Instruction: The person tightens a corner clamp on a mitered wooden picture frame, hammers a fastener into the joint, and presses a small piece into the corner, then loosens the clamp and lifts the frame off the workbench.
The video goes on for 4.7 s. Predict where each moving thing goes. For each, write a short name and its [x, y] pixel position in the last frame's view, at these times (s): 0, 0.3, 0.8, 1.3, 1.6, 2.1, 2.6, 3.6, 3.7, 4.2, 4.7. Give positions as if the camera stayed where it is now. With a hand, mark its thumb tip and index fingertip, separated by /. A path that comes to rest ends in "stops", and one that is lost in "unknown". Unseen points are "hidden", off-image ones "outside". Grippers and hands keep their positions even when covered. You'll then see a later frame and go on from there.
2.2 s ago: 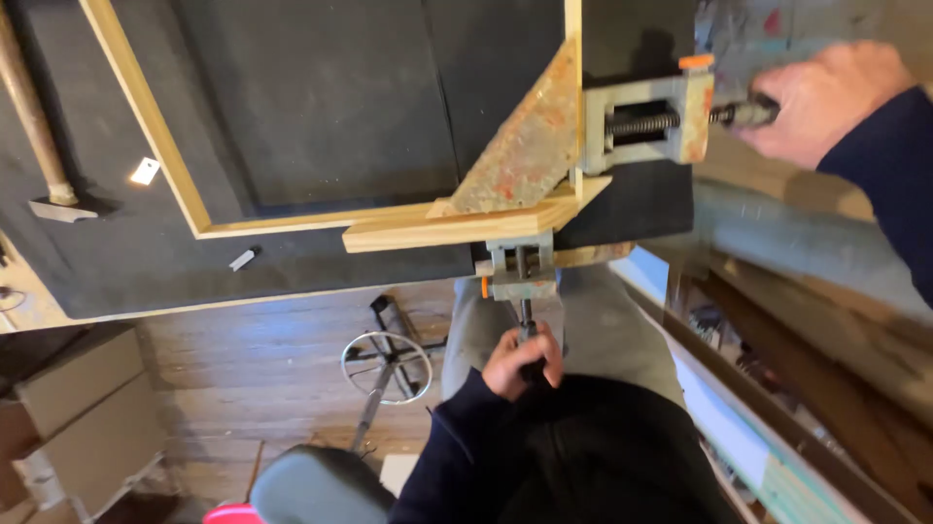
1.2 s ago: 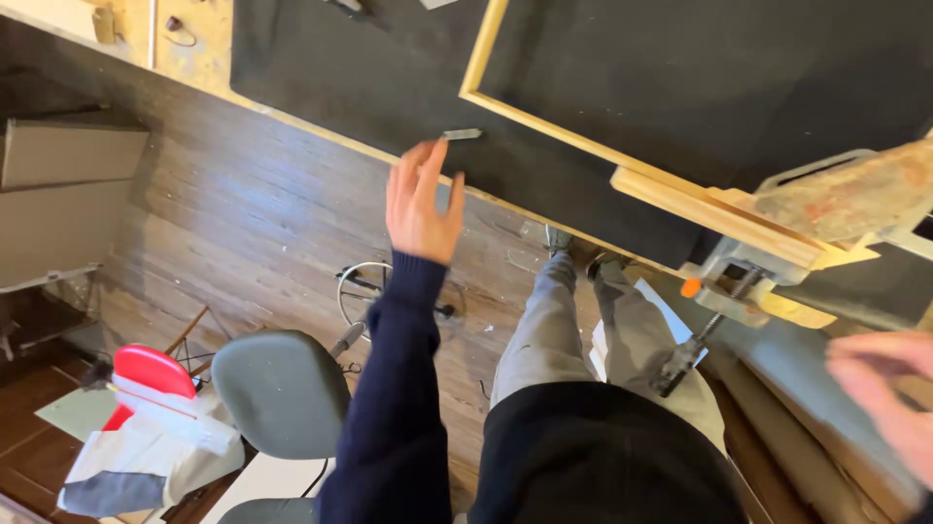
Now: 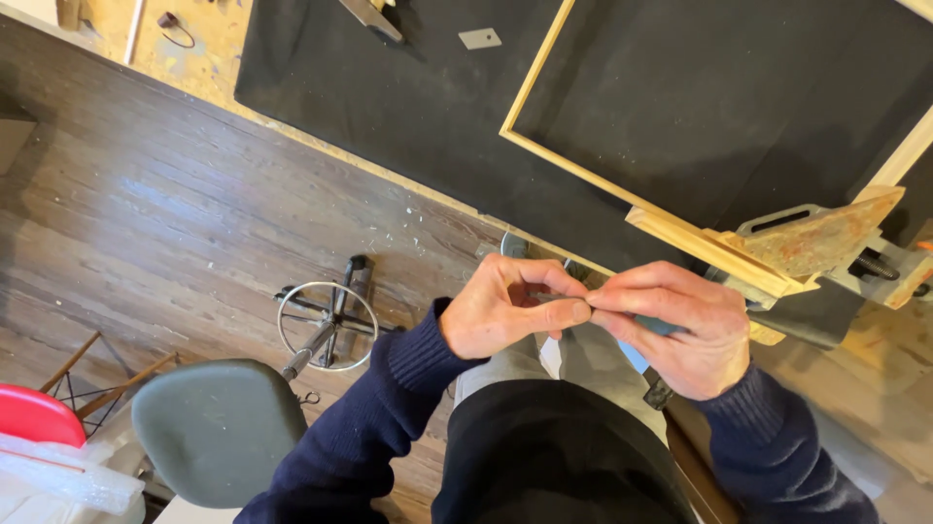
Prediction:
wooden-handled hammer: [373, 15] [373, 15] [373, 15] [373, 15] [373, 15] [373, 15] [417, 43] [881, 285] [865, 280] [840, 276] [862, 301]
small strip of brad nails: [566, 298] [567, 302] [523, 258] [485, 220] [467, 202] stops
single thin brad nail: hidden hidden [623, 324] [616, 265] [564, 271] [494, 324] [488, 343] hidden hidden hidden hidden
left hand: [577, 312]/[586, 309] [583, 315]/[592, 310] [567, 296]/[580, 292] [478, 166]/[476, 146] [541, 289]/[549, 270] [483, 335]/[477, 322] [488, 352]/[476, 345] [775, 332]/[788, 323] [770, 330]/[785, 320] [770, 331]/[788, 321] [777, 332]/[789, 325]
right hand: [599, 315]/[599, 291] [602, 322]/[609, 300] [617, 333]/[625, 318] [636, 263]/[624, 272] [583, 285]/[576, 284] [517, 315]/[513, 304] [476, 14]/[478, 6] [816, 330]/[846, 334] [806, 323]/[840, 327] [782, 315]/[818, 318] [807, 330]/[831, 332]

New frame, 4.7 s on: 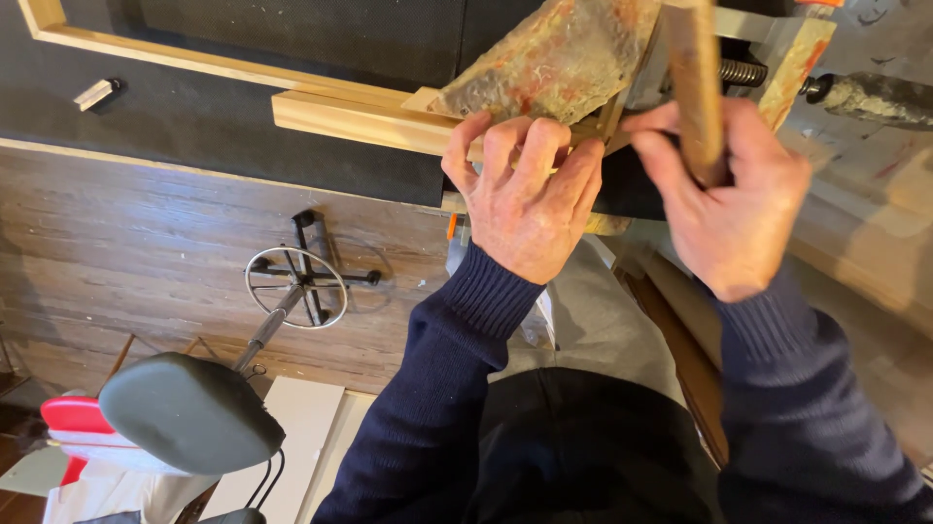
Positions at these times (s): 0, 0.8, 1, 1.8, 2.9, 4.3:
wooden-handled hammer: [694, 65] [710, 262] [705, 262] [641, 240] [703, 412] [660, 269]
left hand: [593, 161]/[593, 146] [589, 160]/[585, 144] [588, 158]/[583, 145] [578, 159]/[569, 146] [561, 123]/[537, 69] [534, 131]/[512, 18]
right hand: [642, 143]/[673, 134] [702, 320]/[719, 276] [697, 317]/[713, 275] [672, 314]/[688, 249] [712, 384]/[776, 304] [654, 332]/[664, 313]

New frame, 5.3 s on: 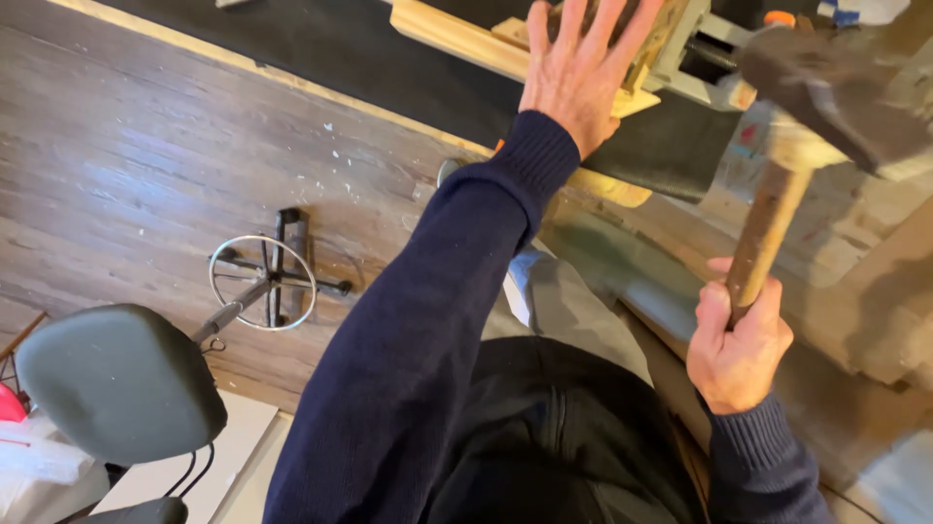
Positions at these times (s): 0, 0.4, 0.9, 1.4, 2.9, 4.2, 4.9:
wooden-handled hammer: [787, 178] [785, 185] [724, 146] outside hidden hidden hidden
metal corner clamp with two screw handles: [674, 58] [674, 58] [674, 58] [674, 58] [736, 101] [750, 103] [756, 96]
left hand: [616, 107]/outside [612, 116]/outside [619, 114]/outside [651, 116]/outside [593, 260]/[577, 283] [548, 286]/[584, 295] [588, 307]/[567, 296]
right hand: [717, 284]/[724, 263] [720, 279]/[728, 261] [717, 263]/[727, 247] outside [825, 165]/[823, 161] [927, 164]/[920, 148] [929, 148]/[887, 172]

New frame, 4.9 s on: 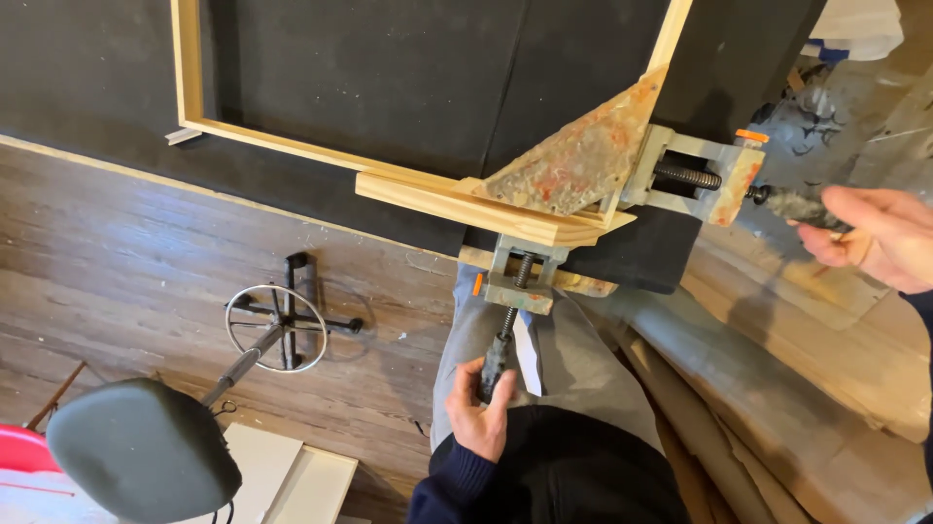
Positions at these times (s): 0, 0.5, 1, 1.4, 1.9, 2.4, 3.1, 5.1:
wooden picture frame: [357, 163] [357, 163] [357, 163] [357, 163] [357, 163] [357, 163] [334, 167] [344, 129]
metal corner clamp with two screw handles: [639, 178] [640, 183] [649, 172] [588, 113] stops
paint-stained triangular plate: [583, 160] [583, 160] [583, 160] [580, 149] [473, 79] [409, 2] stops
left hand: [510, 373]/[493, 362] [479, 350]/[500, 358] [562, 224]/[505, 161] [577, 212]/[535, 124] [479, 141]/[431, 42] [243, 114]/[179, 79] [249, 164]/[257, 162] outside
right hand: [838, 199]/[804, 220] [788, 217]/[838, 197] [823, 212]/[855, 200] [783, 203]/[813, 194] [750, 127]/[771, 110] outside outside [290, 123]/[325, 87]

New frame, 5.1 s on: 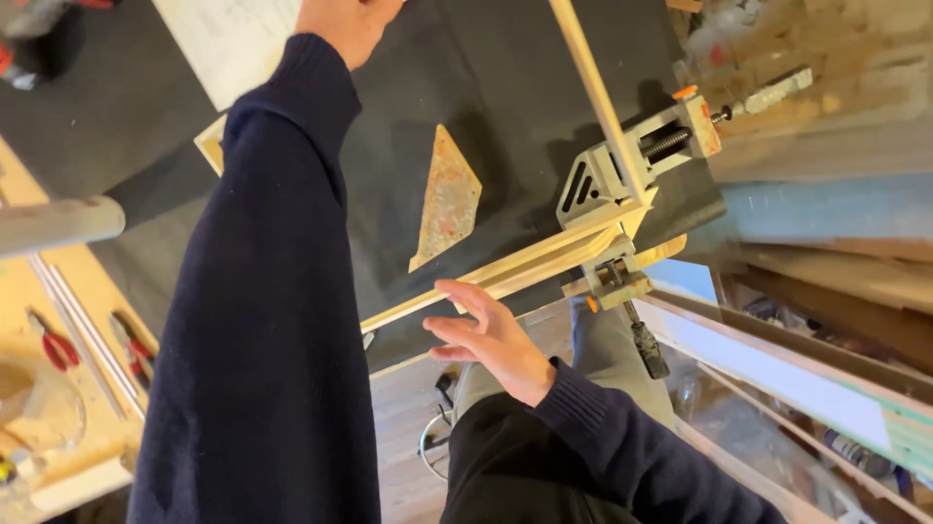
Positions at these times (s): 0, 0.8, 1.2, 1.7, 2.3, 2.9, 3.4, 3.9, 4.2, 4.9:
wooden picture frame: [452, 293] [459, 279] [477, 267] stops
small metal knife blade: [292, 284] [292, 284] [292, 284] [291, 270] [659, 297] [665, 179] [654, 183] [658, 188] [675, 203] [686, 322]
short wooden spacer block: [539, 266] [539, 266] [539, 266] [539, 266] [539, 266] [537, 254] [536, 256] [540, 253] [543, 253] [559, 270]
left hand: [396, 2]/outside [415, 24]/[406, 3] [339, 216]/[331, 203] [294, 271]/[285, 267] [645, 305]/[638, 288] [616, 243]/[623, 210] [618, 246]/[622, 211] [617, 244]/[621, 212] [619, 245]/[623, 215] [680, 332]/[673, 326]
right hand: [443, 326]/[440, 283] [448, 304]/[433, 280] [496, 343]/[480, 346] [475, 371]/[466, 366] [672, 306]/[674, 292] [672, 189]/[677, 182] [663, 196]/[665, 187] [663, 203]/[661, 190] [689, 217]/[684, 212] [706, 323]/[696, 320]

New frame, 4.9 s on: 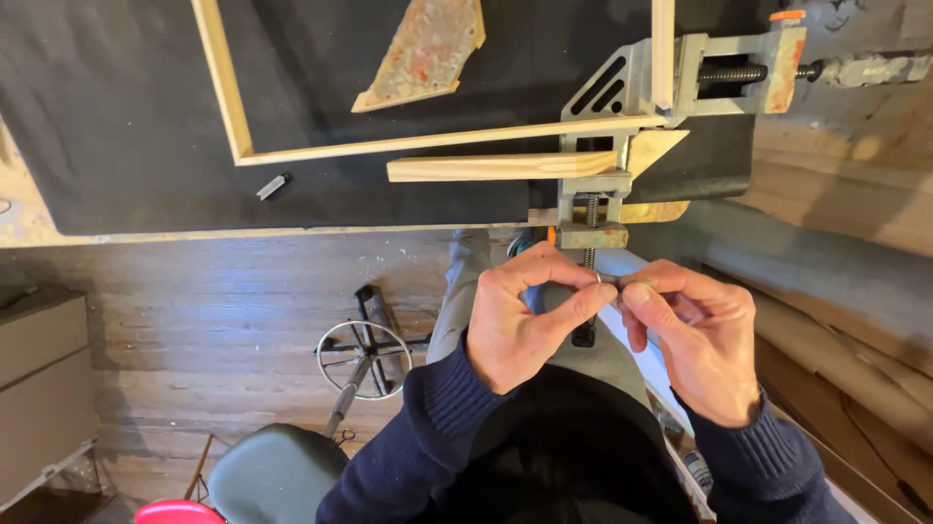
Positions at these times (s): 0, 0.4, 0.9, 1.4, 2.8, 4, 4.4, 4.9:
small metal knife blade: [612, 285] [604, 284] [642, 211] [647, 166] [612, 180] [647, 152] [648, 172] [653, 145]
left hand: [600, 292]/[595, 284] [460, 261]/[475, 245] [435, 256]/[437, 251] [463, 296]/[472, 314] [585, 251]/[597, 213] [594, 264]/[591, 211] stops
right hand: [635, 295]/[626, 289] [636, 297]/[630, 294] [660, 230]/[660, 229] [652, 182]/[661, 179] [637, 189]/[641, 180] [638, 196]/[642, 183] [641, 189]/[645, 181] [640, 184]/[644, 176]

